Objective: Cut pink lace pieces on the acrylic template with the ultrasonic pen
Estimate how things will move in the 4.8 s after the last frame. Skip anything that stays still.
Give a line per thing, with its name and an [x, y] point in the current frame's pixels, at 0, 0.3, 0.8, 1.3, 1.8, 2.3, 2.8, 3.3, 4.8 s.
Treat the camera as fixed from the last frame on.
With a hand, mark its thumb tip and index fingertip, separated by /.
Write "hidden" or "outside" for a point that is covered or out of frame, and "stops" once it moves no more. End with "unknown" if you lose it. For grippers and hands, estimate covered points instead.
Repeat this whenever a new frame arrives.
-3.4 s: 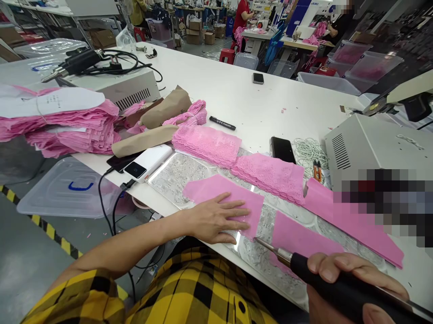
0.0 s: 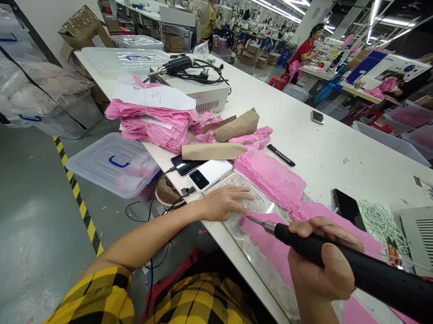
black ultrasonic pen: [355, 268] [360, 263] [357, 257] outside [418, 273] [414, 269] outside outside outside
left hand: [229, 206]/[246, 215] [228, 206]/[243, 217] [229, 207]/[243, 218] [230, 204]/[249, 213] [228, 201]/[249, 212] [227, 200]/[249, 213] [228, 197]/[250, 212] [231, 197]/[250, 210] [233, 198]/[251, 211]
right hand: [321, 243]/[321, 232] [317, 234]/[321, 224] [315, 230]/[317, 225] [388, 248]/[391, 242] [365, 235]/[368, 229] [359, 232]/[361, 231] outside outside outside

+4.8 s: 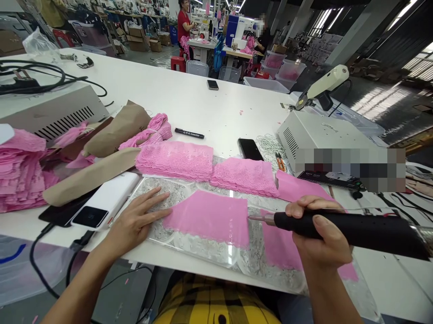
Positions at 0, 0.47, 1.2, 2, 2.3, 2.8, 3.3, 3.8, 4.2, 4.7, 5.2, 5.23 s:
black ultrasonic pen: [352, 229] [350, 246] [314, 209] [294, 201] [283, 196] [271, 191] [248, 190] [236, 190] [231, 192] [225, 195] [210, 208] [210, 208]
right hand: [315, 219]/[312, 211] [322, 236]/[315, 224] [290, 202]/[289, 194] [272, 194]/[274, 190] [258, 188]/[260, 182] [246, 185]/[248, 182] [229, 184]/[231, 179] [216, 185]/[220, 182] [213, 188]/[216, 183] [207, 192]/[211, 187] [191, 205]/[193, 198] [191, 205]/[193, 198]

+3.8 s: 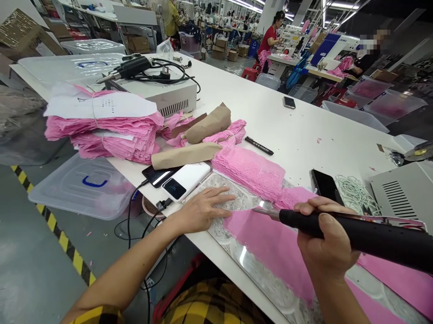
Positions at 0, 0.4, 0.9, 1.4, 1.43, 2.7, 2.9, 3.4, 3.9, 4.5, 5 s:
black ultrasonic pen: [355, 234] [348, 234] [342, 234] [327, 241] [326, 240] outside outside outside outside outside hidden
left hand: [210, 210]/[229, 217] [210, 209]/[230, 217] [209, 206]/[227, 215] [210, 207]/[230, 216] [209, 208]/[230, 216] [329, 308]/[345, 309] outside outside outside outside outside
right hand: [319, 214]/[322, 213] [316, 217]/[318, 212] [308, 217]/[313, 214] [292, 223]/[294, 217] [292, 223]/[294, 217] outside outside outside outside outside unknown

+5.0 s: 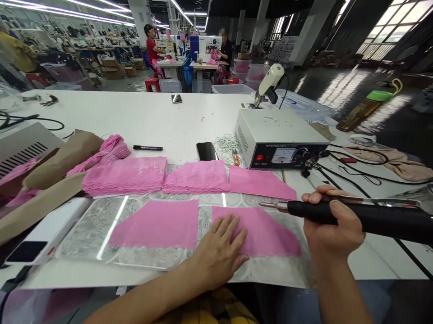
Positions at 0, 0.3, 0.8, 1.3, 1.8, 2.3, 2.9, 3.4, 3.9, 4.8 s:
black ultrasonic pen: [359, 218] [369, 225] [361, 222] [396, 234] outside outside outside outside [412, 253] [379, 232]
left hand: [250, 259]/[247, 230] [253, 257]/[251, 231] [252, 255]/[251, 230] [248, 250]/[251, 229] [247, 248]/[251, 228] [245, 247]/[249, 228] [245, 248]/[250, 228] [247, 249]/[250, 228] [248, 252]/[249, 228] [251, 256]/[249, 230]
right hand: [331, 205]/[328, 196] [338, 213]/[336, 204] [330, 210]/[329, 202] [354, 217]/[352, 209] [407, 257]/[401, 244] [403, 252]/[401, 245] [415, 265]/[408, 255] [401, 254]/[396, 243] [370, 236]/[369, 230] [339, 220]/[339, 213]

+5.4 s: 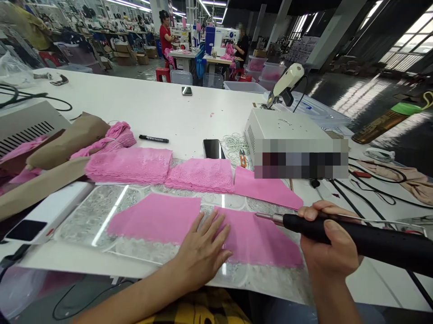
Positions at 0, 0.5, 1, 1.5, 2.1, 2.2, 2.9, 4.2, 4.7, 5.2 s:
black ultrasonic pen: [357, 238] [335, 228] [315, 224] [305, 220] [276, 225] [275, 225] [281, 236] hidden hidden [316, 295]
pink lace piece: [256, 238] [256, 238] [256, 238] [256, 238] [256, 238] [256, 238] [256, 238] [256, 238] [246, 223] [182, 220]
left hand: [231, 251]/[231, 227] [224, 253]/[225, 230] [219, 256]/[220, 232] [217, 255]/[219, 235] [211, 281]/[217, 254] [211, 281]/[217, 254] [209, 282]/[217, 259] [273, 299]/[265, 298] [293, 250]/[292, 255] [139, 208]/[141, 211]
right hand: [326, 225]/[327, 215] [304, 217]/[307, 213] [291, 213]/[293, 206] [279, 210]/[281, 206] [261, 218]/[262, 211] [260, 218]/[260, 210] [271, 229]/[267, 219] unknown

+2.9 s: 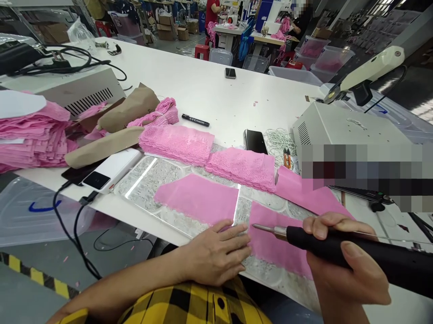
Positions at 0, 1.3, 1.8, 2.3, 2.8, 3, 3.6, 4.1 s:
black ultrasonic pen: [360, 256] hidden hidden outside hidden hidden hidden hidden
pink lace piece: [199, 199] [199, 199] [199, 199] [199, 199] [198, 200] [197, 201] [195, 202] [183, 106]
pink lace piece: [283, 244] [283, 244] [279, 221] [216, 202] [210, 202] [211, 202] [204, 197] [191, 108]
left hand: [244, 269]/[253, 250] [313, 308]/[300, 303] [336, 268]/[332, 271] [183, 183]/[185, 185] [163, 198]/[166, 197] [162, 199]/[165, 197] [157, 195]/[159, 199] [147, 108]/[149, 115]

